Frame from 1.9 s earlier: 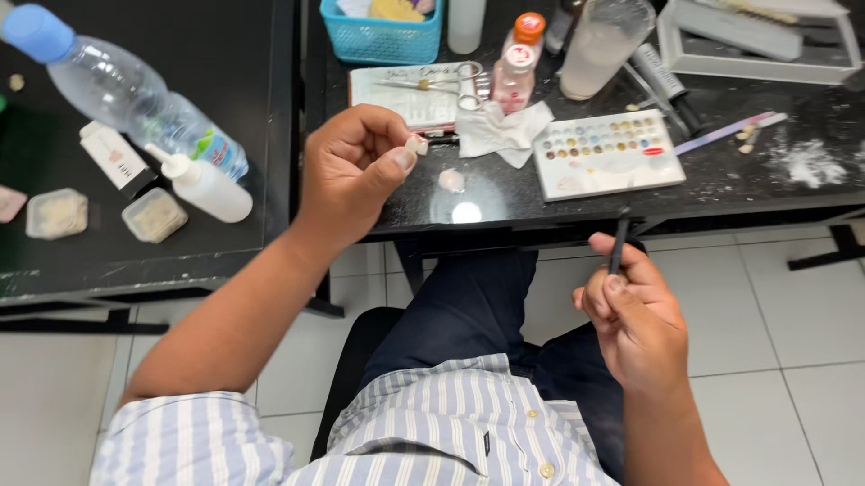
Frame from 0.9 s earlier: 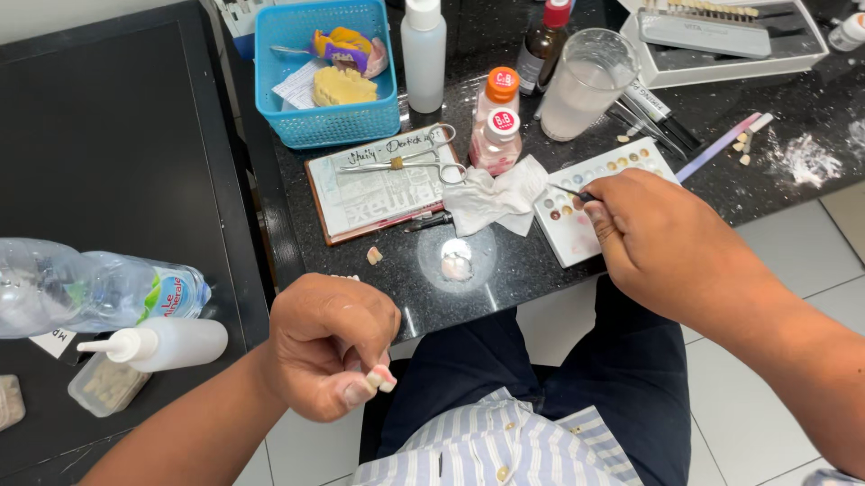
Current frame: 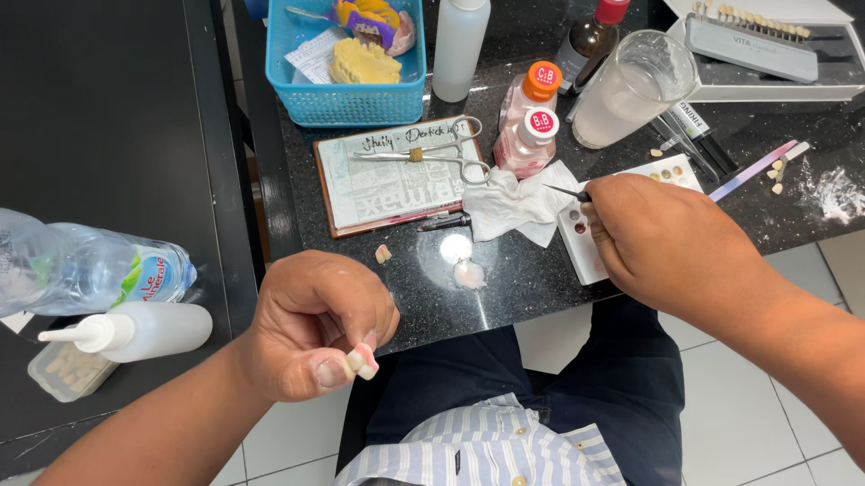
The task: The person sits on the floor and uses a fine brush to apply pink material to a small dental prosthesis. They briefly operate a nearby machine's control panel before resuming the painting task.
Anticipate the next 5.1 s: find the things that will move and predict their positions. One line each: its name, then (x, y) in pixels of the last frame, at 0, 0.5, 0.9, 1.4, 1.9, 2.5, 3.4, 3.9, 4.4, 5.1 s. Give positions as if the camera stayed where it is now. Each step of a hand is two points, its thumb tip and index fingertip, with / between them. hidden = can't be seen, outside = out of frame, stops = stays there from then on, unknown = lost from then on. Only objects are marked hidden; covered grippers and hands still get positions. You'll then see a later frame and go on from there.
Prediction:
small pink and white dental prosthesis: (362, 360) (371, 333) (379, 326) (366, 302) (394, 286) (401, 290) (380, 276) (387, 291) (380, 289) (362, 320)
long blue-grey brush handle: (582, 202) (561, 195) (555, 208) (555, 208) (555, 208) (490, 248) (437, 317) (428, 325) (699, 361) (803, 3)
thin needle tip with black base: (568, 192) (546, 186) (536, 203) hidden hidden (530, 201) stops
black fine brush head: (446, 223) (446, 223) (446, 223) (433, 226) (388, 236) (379, 256) (368, 243) (385, 261) (715, 247) (663, 73)
left hand: (346, 365)/(354, 350) (354, 340)/(362, 326) (360, 332)/(369, 316) (348, 311)/(355, 294) (377, 300)/(383, 280) (382, 306)/(390, 284) (362, 289)/(374, 274) (369, 304)/(383, 285) (365, 295)/(375, 277) (349, 325)/(356, 308)
right hand: (599, 223)/(600, 205) (557, 212)/(580, 207) (563, 238)/(554, 208) (460, 229)/(476, 218) (482, 224)/(491, 209) (428, 265)/(436, 259) (439, 307)/(399, 320) (423, 306)/(389, 325) (707, 331)/(685, 288) (721, 42)/(725, 48)

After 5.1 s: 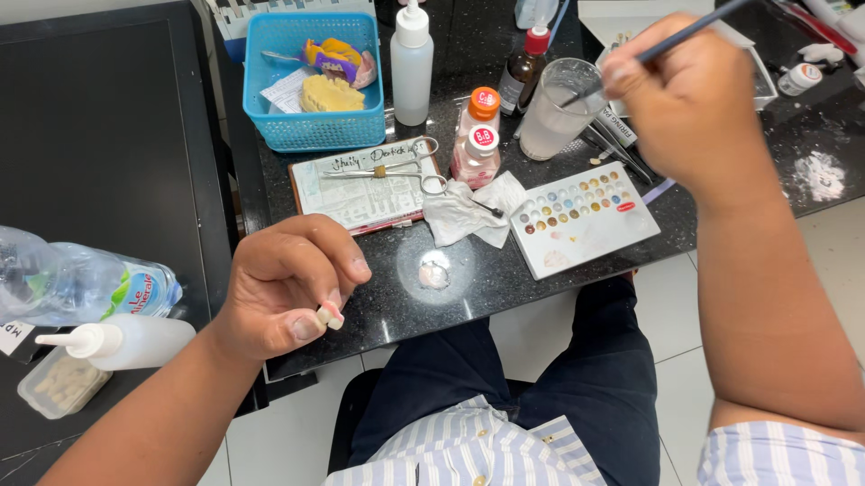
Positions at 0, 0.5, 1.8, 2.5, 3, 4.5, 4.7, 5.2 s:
small pink and white dental prosthesis: (330, 316) (351, 348) (351, 340) (350, 339) (376, 289) (378, 303) stops
long blue-grey brush handle: (683, 36) (617, 278) (564, 305) (547, 304) (571, 323) (545, 357) stops
black fine brush head: (581, 96) (501, 231) (483, 249) (462, 256) (465, 280) (449, 301) stops
left hand: (317, 319)/(325, 306) (339, 357)/(342, 338) (335, 346)/(340, 330) (337, 345)/(342, 327) (362, 304)/(360, 293) (369, 316)/(362, 295) stops
right hand: (626, 69)/(631, 74) (573, 252)/(588, 251) (510, 271)/(521, 271) (488, 273)/(506, 273) (513, 296)/(541, 295) (470, 318)/(485, 313) stops

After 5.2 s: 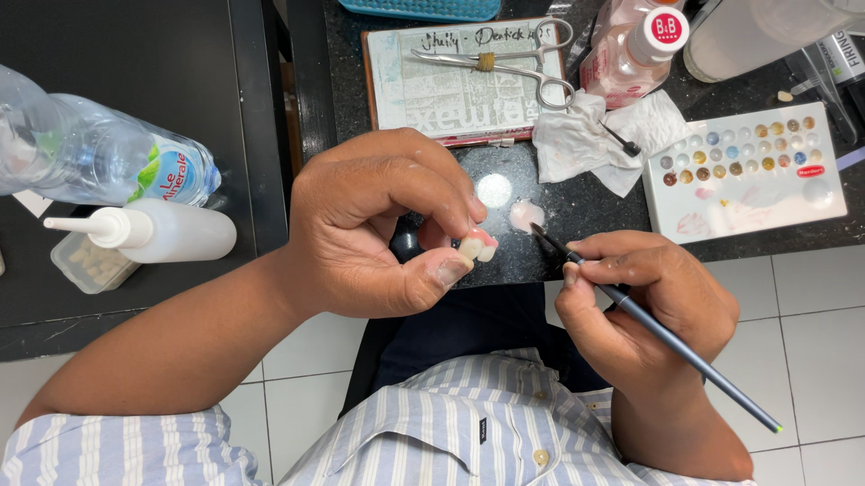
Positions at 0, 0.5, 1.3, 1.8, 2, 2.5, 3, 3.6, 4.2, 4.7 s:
long blue-grey brush handle: (673, 342) (698, 297) (690, 315) (654, 367) (648, 366) (642, 357) (648, 360) (659, 347) (675, 331) (666, 336)
black fine brush head: (551, 240) (552, 219) (548, 229) (543, 250) (540, 247) (537, 239) (540, 241) (548, 232) stops
right hand: (570, 269)/(595, 272) (576, 234)/(597, 240) (575, 254)/(599, 256) (556, 275)/(585, 279) (553, 272)/(580, 275) (547, 263)/(575, 266) (553, 269)/(580, 272) (563, 258)/(589, 261) (566, 262)/(595, 261) (561, 258)/(588, 261)

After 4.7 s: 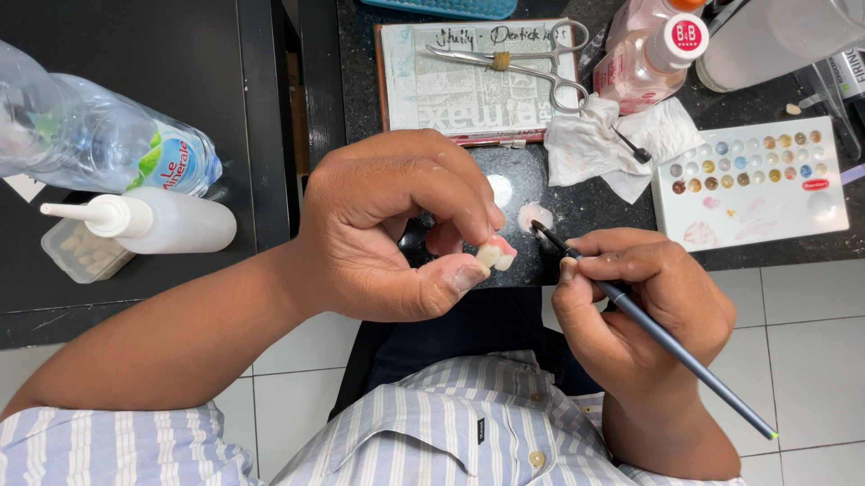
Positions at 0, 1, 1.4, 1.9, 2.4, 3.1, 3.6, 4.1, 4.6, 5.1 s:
small pink and white dental prosthesis: (496, 252) (499, 215) (498, 218) (498, 221) (500, 223) stops
long blue-grey brush handle: (673, 346) (678, 350) (648, 354) (638, 356) (638, 354) (643, 352) (645, 354) (640, 352) (645, 353) (652, 357)
black fine brush head: (551, 238) (561, 247) (544, 255) (535, 254) (533, 254) (538, 254) (541, 261) stops
left hand: (485, 267)/(478, 240) (494, 238)/(474, 203) (494, 242)/(473, 215) (495, 242)/(469, 221) (495, 245)/(471, 224) (496, 250)/(473, 226) (495, 247)/(474, 223) (497, 246)/(476, 225) stops
right hand: (569, 263)/(596, 267) (578, 280)/(632, 263) (558, 292)/(615, 275) (548, 287)/(610, 280) (545, 287)/(599, 278) (552, 286)/(609, 277) (556, 293)/(612, 282) (553, 289)/(602, 278) (555, 293)/(608, 280) (555, 290)/(612, 279)

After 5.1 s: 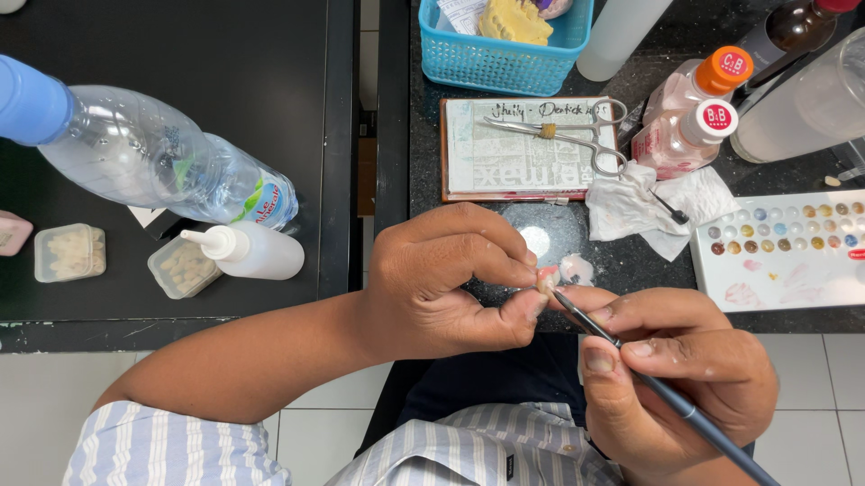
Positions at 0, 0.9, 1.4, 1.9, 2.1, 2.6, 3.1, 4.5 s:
long blue-grey brush handle: (692, 413) (691, 416) (692, 416) (693, 417) (687, 416) (688, 416) (688, 415) (743, 405)
black fine brush head: (580, 315) (583, 317) (584, 317) (585, 317) (583, 314) (583, 317) (582, 315) (593, 299)
right hand: (595, 341)/(650, 335) (597, 347)/(652, 339) (599, 345)/(656, 338) (599, 345)/(653, 337) (597, 344)/(652, 340) (595, 350)/(650, 343) (593, 348)/(651, 341) (606, 313)/(633, 322)

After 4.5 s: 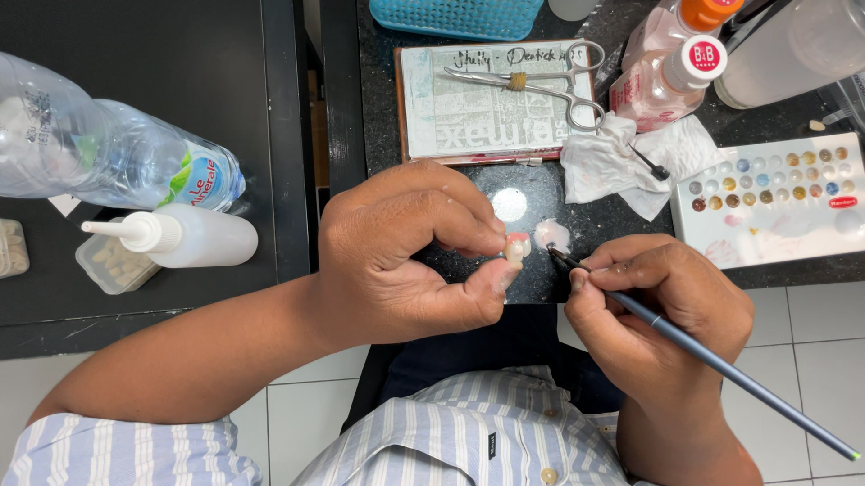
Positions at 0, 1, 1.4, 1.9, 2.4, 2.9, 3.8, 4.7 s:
small pink and white dental prosthesis: (518, 247) (519, 244) (519, 242) (518, 250) (519, 255) (517, 256) (517, 260) (523, 275)
long blue-grey brush handle: (716, 362) (689, 351) (706, 398) (619, 401) (607, 396) (605, 399) (669, 403) (658, 409)
black fine brush head: (565, 261) (561, 243) (617, 287) (550, 290) (548, 290) (545, 292) (569, 301) (560, 309)
left hand: (512, 270)/(485, 249) (512, 267)/(489, 245) (514, 264)/(491, 245) (514, 268)/(492, 249) (515, 272)/(491, 256) (518, 273)/(489, 260) (519, 277)/(493, 265) (520, 290)/(499, 275)
right hand: (579, 275)/(607, 283) (571, 263)/(600, 270) (607, 313)/(665, 315) (539, 330)/(577, 336) (545, 343)/(570, 324) (537, 350)/(569, 328) (573, 339)/(635, 329) (561, 347)/(624, 339)

